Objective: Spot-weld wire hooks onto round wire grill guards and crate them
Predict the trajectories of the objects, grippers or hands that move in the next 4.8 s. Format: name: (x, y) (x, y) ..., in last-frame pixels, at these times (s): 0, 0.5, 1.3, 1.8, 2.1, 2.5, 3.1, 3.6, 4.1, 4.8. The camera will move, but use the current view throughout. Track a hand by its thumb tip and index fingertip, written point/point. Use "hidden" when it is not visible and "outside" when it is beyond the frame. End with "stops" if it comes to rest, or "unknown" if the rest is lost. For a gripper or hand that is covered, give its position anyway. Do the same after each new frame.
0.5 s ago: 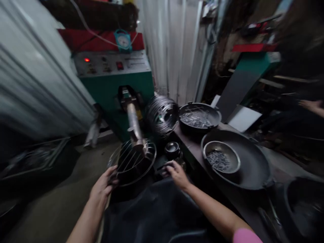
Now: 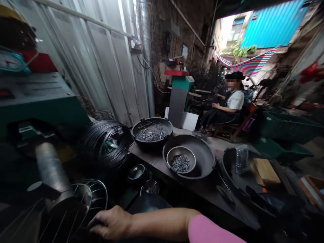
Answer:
round wire grill guard: (63, 213) (60, 226) (63, 220) (65, 221) (66, 220) (71, 223) (60, 230) (60, 230) (60, 230) (61, 226)
right hand: (89, 237)/(84, 234) (94, 220)/(89, 224) (95, 211)/(94, 213) (98, 206)/(96, 207) (131, 193)/(129, 191) (150, 204)/(150, 204) (142, 218)/(140, 219) (145, 211)/(143, 214) (138, 227)/(134, 229) (151, 205)/(151, 203)

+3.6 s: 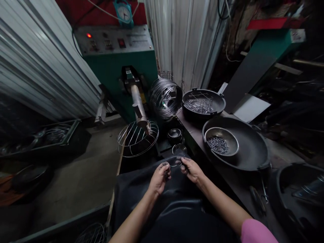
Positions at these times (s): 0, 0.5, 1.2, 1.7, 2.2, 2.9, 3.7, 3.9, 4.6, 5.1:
left hand: (171, 166)/(169, 166) (170, 162)/(169, 170) (116, 140)/(115, 142) unknown
right hand: (180, 159)/(177, 160) (173, 164)/(169, 164) (183, 159)/(182, 158) (157, 142)/(155, 142) (150, 143)/(149, 144) (150, 141)/(150, 141) (162, 137)/(161, 136) (173, 149)/(172, 148) (180, 156)/(180, 158) (151, 143)/(150, 144)

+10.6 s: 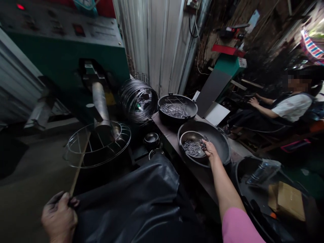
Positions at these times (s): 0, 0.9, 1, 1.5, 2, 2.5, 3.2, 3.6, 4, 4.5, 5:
left hand: (71, 194)/(65, 196) (62, 194)/(58, 194) (62, 194)/(58, 194) (65, 191)/(61, 191) (65, 191)/(62, 191) (62, 194)/(58, 193) (60, 196)/(56, 195) (64, 193)/(59, 193) (67, 192)/(62, 192) stops

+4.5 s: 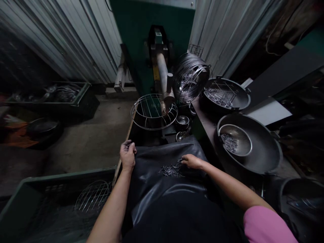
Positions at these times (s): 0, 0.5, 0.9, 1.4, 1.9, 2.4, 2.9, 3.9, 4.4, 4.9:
left hand: (134, 143)/(130, 142) (134, 143)/(131, 141) (129, 115)/(130, 118) (141, 110)/(136, 112) (141, 109)/(135, 112) (147, 111)/(139, 116) (148, 111)/(140, 115) (148, 109)/(142, 115) (145, 110)/(141, 117) (145, 111)/(139, 112)
right hand: (182, 162)/(182, 164) (182, 159)/(180, 161) (191, 152)/(191, 153) (196, 148)/(196, 149) (195, 145)/(194, 145) (169, 124)/(167, 124) (170, 123)/(169, 124) (171, 118)/(170, 119) (191, 148)/(189, 145) unknown

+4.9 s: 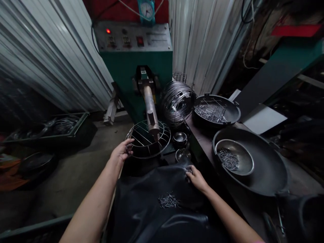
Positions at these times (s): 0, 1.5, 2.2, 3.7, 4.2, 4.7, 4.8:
left hand: (135, 140)/(129, 142) (135, 142)/(130, 144) (135, 141)/(129, 145) (126, 145)/(126, 151) (132, 146)/(129, 148) (136, 148)/(130, 151) (137, 148)/(131, 150)

